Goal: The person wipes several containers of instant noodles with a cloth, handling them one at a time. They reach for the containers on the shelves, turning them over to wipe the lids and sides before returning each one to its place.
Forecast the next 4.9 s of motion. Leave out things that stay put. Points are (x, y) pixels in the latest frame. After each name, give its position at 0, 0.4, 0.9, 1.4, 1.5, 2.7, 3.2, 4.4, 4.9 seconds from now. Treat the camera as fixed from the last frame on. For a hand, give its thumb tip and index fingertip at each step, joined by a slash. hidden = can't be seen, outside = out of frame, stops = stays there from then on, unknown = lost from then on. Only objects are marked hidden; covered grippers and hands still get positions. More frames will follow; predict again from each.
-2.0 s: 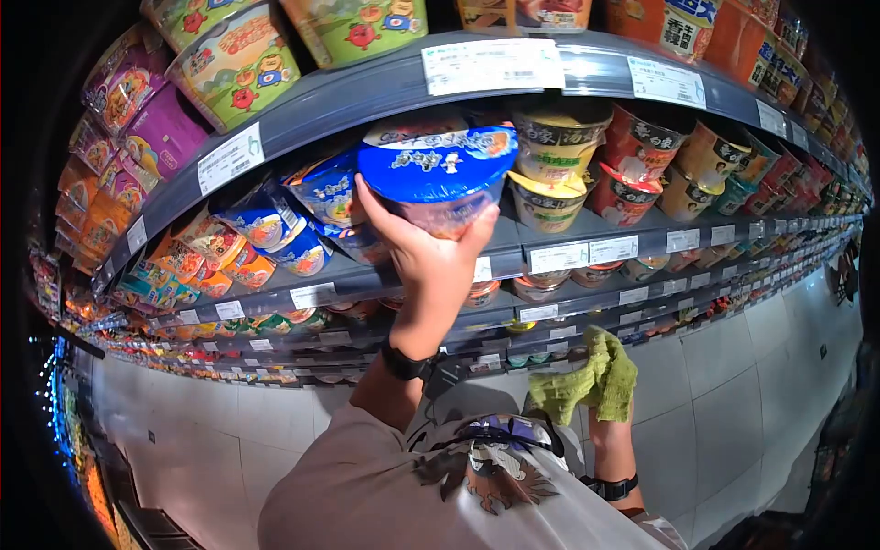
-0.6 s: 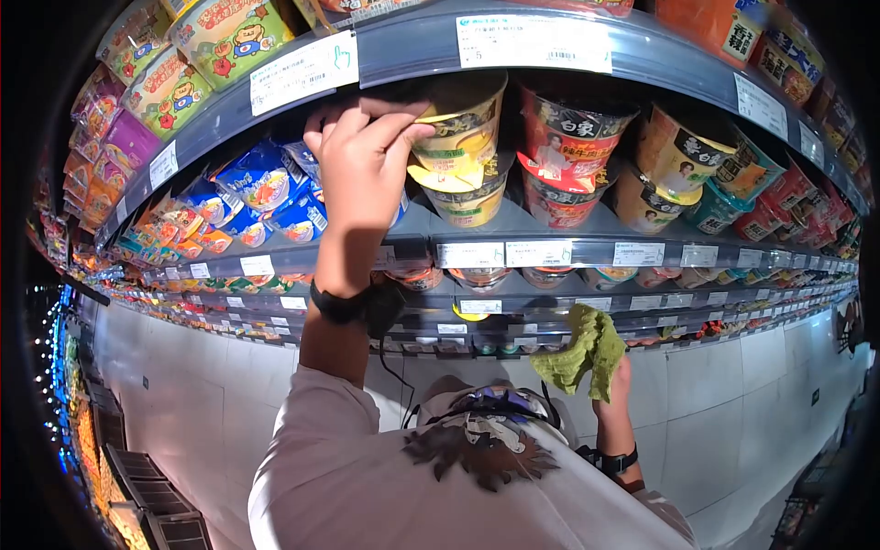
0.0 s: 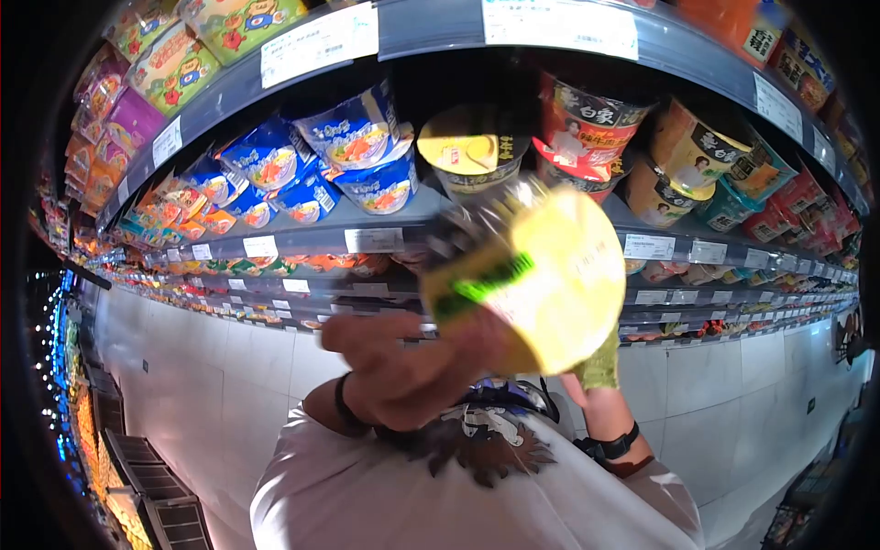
green cloth: (598, 366) (449, 258) (437, 340) (427, 383) (417, 392) hidden (515, 279) (584, 290) (606, 312)
yellow and black noodle bowl: (529, 279) (513, 324) (532, 340) (510, 406) (497, 421) (450, 386) (473, 371) (554, 343) (557, 333)
left hand: (474, 336)/(486, 329) (503, 392)/(467, 330) (150, 488)/(242, 545) (112, 445)/(118, 487) (117, 442)/(116, 477) (433, 440)/(415, 367) (457, 430)/(470, 361) (530, 361)/(536, 321) (510, 334)/(504, 294)
right hand: (592, 317)/(564, 297) (547, 309)/(507, 287) (528, 349)/(488, 328) (502, 410)/(473, 380) (493, 419)/(467, 389) (468, 377)/(445, 357) (529, 338)/(505, 327) (601, 320)/(570, 311) (604, 340)/(580, 319)

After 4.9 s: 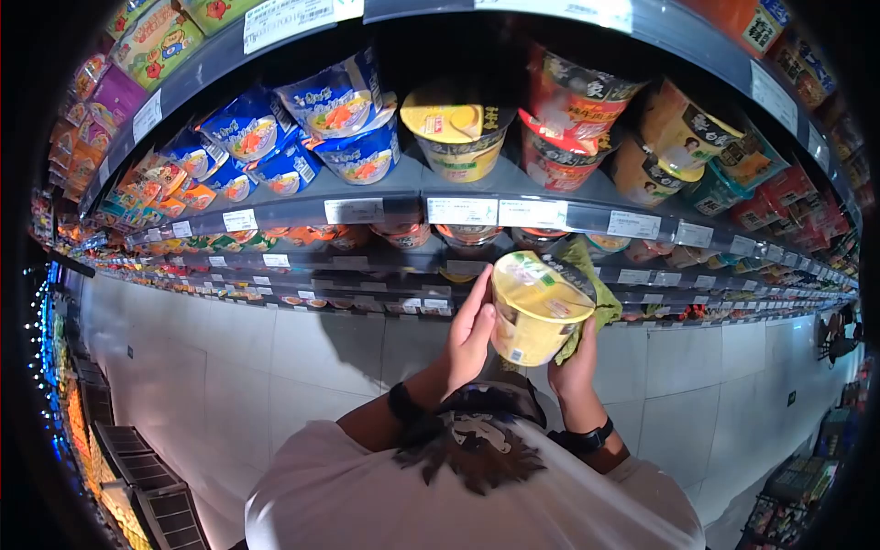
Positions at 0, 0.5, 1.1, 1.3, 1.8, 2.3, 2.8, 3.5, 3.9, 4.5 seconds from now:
green cloth: (588, 289) (489, 271) (510, 333) (539, 341) (578, 334) (603, 337) (615, 351) (610, 320) (529, 247) (472, 382)
yellow and black noodle bowl: (539, 308) (520, 347) (444, 132) (433, 98) (458, 79) (450, 83) stops
red and black noodle bowl: (577, 95) (577, 95) (577, 95) (577, 95) (577, 95) (590, 104) (598, 107) (606, 201) (583, 319) (505, 298)
left hand: (491, 307)/(486, 267) (489, 403)/(492, 281) (490, 209)/(352, 125) (483, 134)/(353, 73) (492, 95)/(427, 50) (611, 128)/(602, 67) (628, 120)/(626, 85) (621, 306)/(636, 273) (572, 395)/(574, 330) (508, 359)/(427, 290)
right hand: (586, 316)/(563, 294) (573, 323)/(527, 299) (568, 335)/(536, 309) (589, 339)/(562, 313) (625, 333)/(602, 309) (640, 336)/(616, 315) (649, 344)/(628, 325) (643, 316)/(617, 297) (606, 291)/(568, 272) (533, 327)/(500, 308)

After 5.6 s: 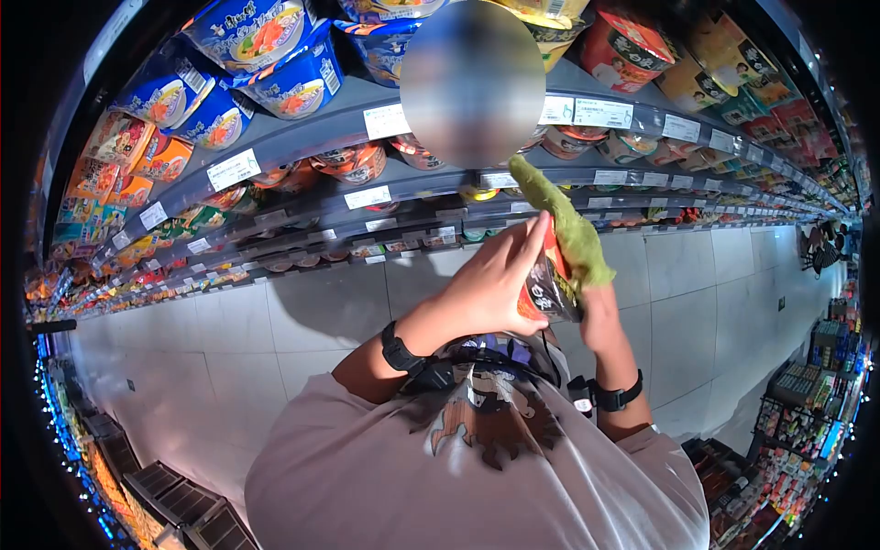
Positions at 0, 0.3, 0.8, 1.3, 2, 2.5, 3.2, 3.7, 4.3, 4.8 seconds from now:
green cloth: (571, 231) (583, 215) (662, 261) (705, 251) (705, 231) (700, 226) (673, 215) (697, 232) (663, 302) (694, 297)
red and black noodle bowl: (546, 279) (552, 243) (695, 35) (688, 22) (676, 19) stops
yellow and black noodle bowl: (729, 58) (729, 58) (729, 58) (729, 58) (737, 60) (760, 96) (715, 242) (669, 285) (644, 328) (672, 281)
left hand: (538, 320)/(539, 208) (565, 285)/(546, 177) (718, 115)/outside (714, 55)/outside (758, 86)/(770, 61) (774, 153)/(794, 145) (715, 286)/(715, 202) (676, 320)/(673, 256) (652, 347)/(639, 282) (690, 312)/(684, 259)
right hand: (580, 282)/(564, 250) (641, 274)/(624, 241) (713, 258)/(704, 234) (734, 247)/(726, 228) (728, 226)/(717, 213) (718, 213)/(704, 202) (723, 220)/(713, 206) (708, 273)/(693, 260) (688, 336)/(677, 302) (707, 300)/(697, 280)

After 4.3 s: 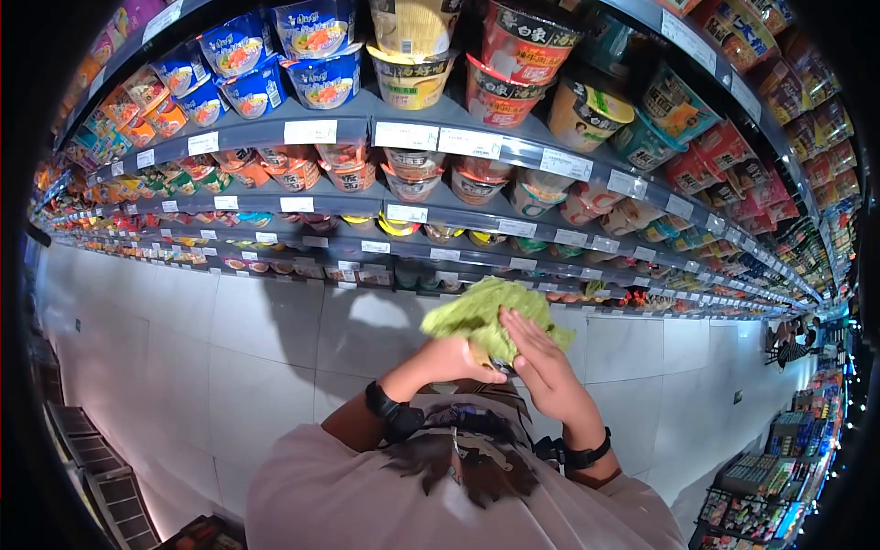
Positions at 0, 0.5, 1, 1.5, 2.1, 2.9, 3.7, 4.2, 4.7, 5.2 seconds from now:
green cloth: (488, 313) (540, 321) (659, 277) (656, 291) (654, 283) (671, 290) (665, 301) (664, 289) (663, 278) (661, 265)
yellow and black noodle bowl: (498, 360) (518, 304) (614, 302) (629, 265) (661, 196) (648, 84) stops
teal noodle bowl: (677, 106) (677, 106) (677, 106) (677, 106) (677, 106) (677, 106) (700, 118) (678, 254) (624, 265) (608, 277)
left hand: (499, 379)/(495, 309) (538, 341)/(531, 279) (629, 340)/(601, 266) (657, 301)/(635, 250) (672, 240)/(664, 198) (664, 101)/(655, 53) (709, 143)/(720, 132) (690, 295)/(700, 293) (642, 302)/(615, 216) (612, 314)/(612, 227)
right hand: (522, 359)/(509, 318) (559, 327)/(549, 306) (649, 286)/(624, 270) (655, 272)/(634, 259) (670, 258)/(649, 248) (680, 283)/(667, 267) (681, 295)/(666, 276) (689, 262)/(669, 240) (638, 266)/(621, 252) (639, 274)/(638, 248)

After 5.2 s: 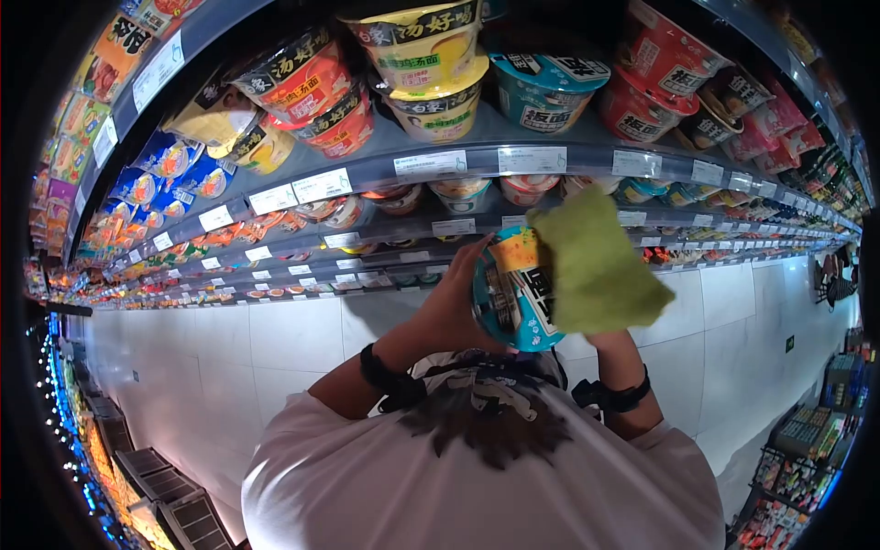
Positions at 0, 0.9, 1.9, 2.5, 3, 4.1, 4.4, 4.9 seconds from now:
green cloth: (598, 264) (526, 310) (626, 281) (700, 277) stops
teal noodle bowl: (520, 290) (480, 284) (566, 94) (581, 28) (560, 20) (570, 23) (571, 29) (558, 38)
left hand: (508, 347)/(493, 235) (468, 340)/(458, 235) (631, 184)/(516, 76) (689, 91)/(569, 6) (619, 33)/outside (597, 22)/outside (581, 13)/outside (709, 91)/(722, 40)
right hand: (559, 283)/(561, 245) (508, 310)/(519, 268) (611, 261)/(568, 226) (720, 276)/(667, 236) (706, 280)/(684, 253) (712, 271)/(671, 243) (727, 277)/(675, 237) (710, 252)/(673, 237)

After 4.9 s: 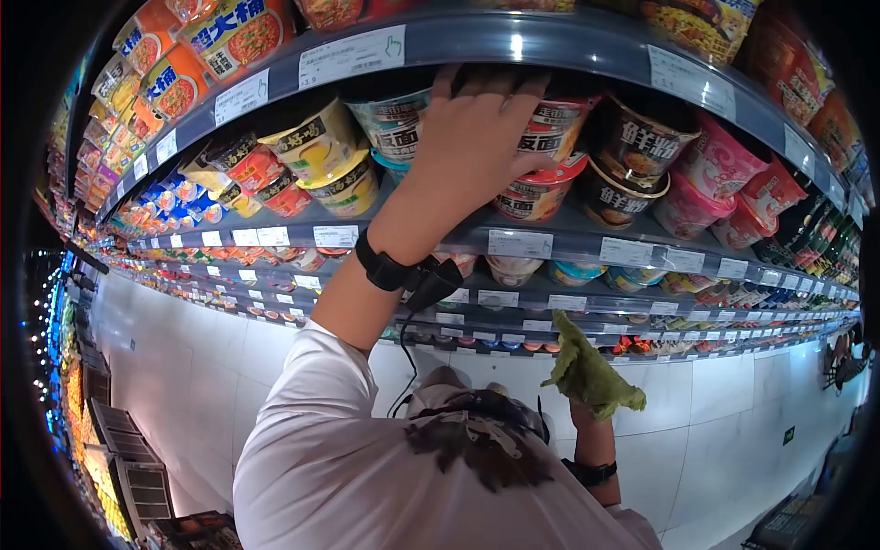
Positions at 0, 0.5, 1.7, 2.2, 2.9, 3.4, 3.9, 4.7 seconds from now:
green cloth: (591, 371) (606, 386) hidden (576, 356) (424, 385) (374, 437) (569, 347) (610, 392)
red noodle bowl with white label: (550, 129) (543, 118) (534, 355) (481, 370) (421, 399) (460, 477) (522, 389) (588, 292)
left hand: (544, 150)/(541, 81) (547, 178)/(561, 130) (509, 389)/(500, 305) (443, 422)/(435, 322) (391, 434)/(397, 350) (405, 428)/(457, 408) (460, 370)/(511, 370) (609, 367)/(557, 290)
right hand: (595, 341)/(569, 322) (609, 380)/(588, 348) (546, 348)/(535, 317) (549, 353)/(541, 313) (426, 375)/(431, 341) (385, 424)/(375, 381) (568, 369)/(541, 345) (626, 365)/(595, 345)

